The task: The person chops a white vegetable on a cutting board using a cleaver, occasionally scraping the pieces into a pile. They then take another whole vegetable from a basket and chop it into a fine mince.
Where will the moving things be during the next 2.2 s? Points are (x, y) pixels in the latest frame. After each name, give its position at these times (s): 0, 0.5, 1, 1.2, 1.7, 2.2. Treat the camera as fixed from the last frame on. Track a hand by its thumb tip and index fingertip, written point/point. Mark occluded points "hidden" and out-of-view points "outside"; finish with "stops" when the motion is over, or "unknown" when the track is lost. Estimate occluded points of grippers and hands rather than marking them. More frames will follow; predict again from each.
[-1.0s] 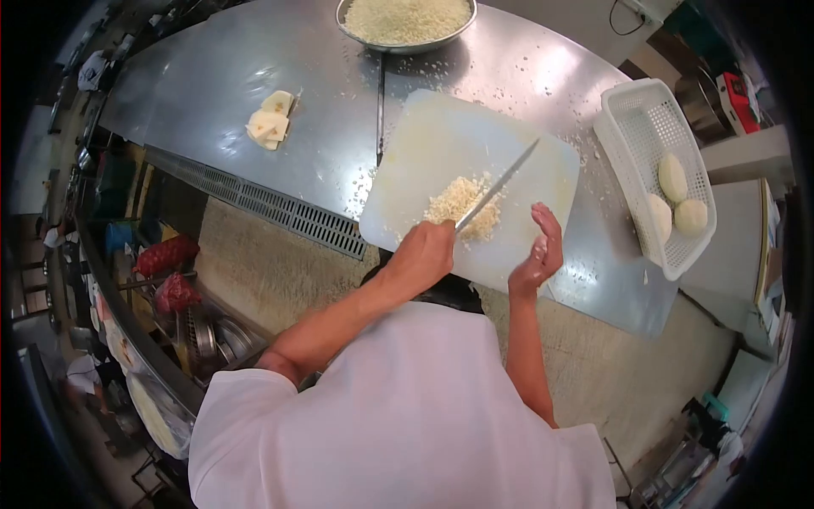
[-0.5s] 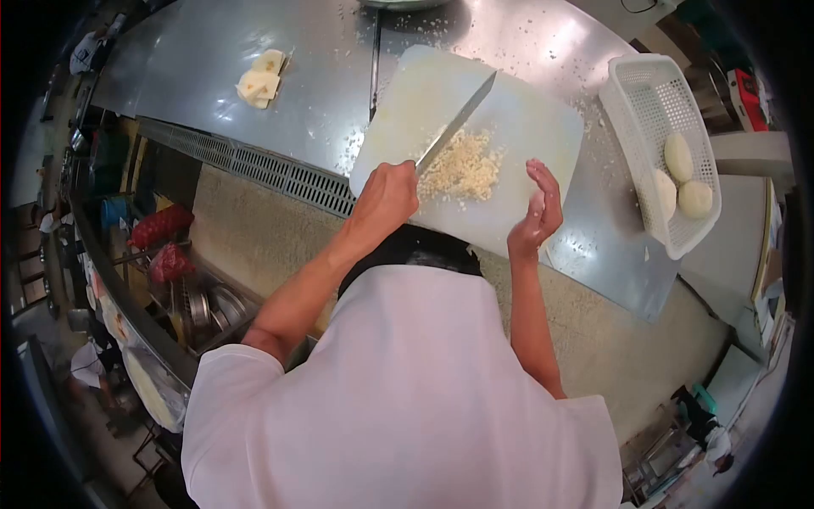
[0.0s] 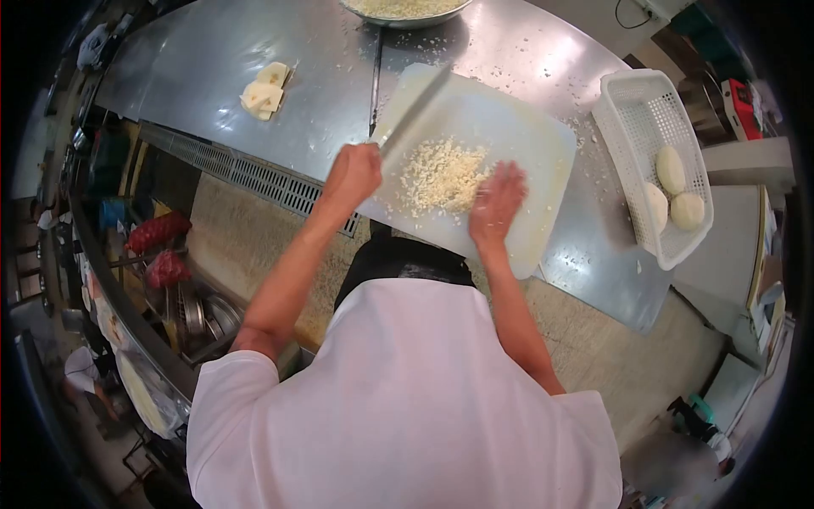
cleaver with wooden handle: (415, 111) (427, 133) (365, 160) (360, 178) (426, 166) (432, 27)
pile of minced white vegetable: (444, 177) (453, 190) (452, 194) (446, 191) (448, 190) (440, 35)
left hand: (382, 158)/(375, 165) (378, 176)/(378, 176) (359, 205)/(359, 209) (366, 223)/(367, 227) (425, 219)/(423, 226) (418, 91)/(418, 117)
right hand: (486, 179)/(504, 161) (490, 153)/(499, 133) (497, 183)/(502, 158) (460, 194)/(479, 163) (446, 187)/(471, 158) (432, 38)/(457, 9)

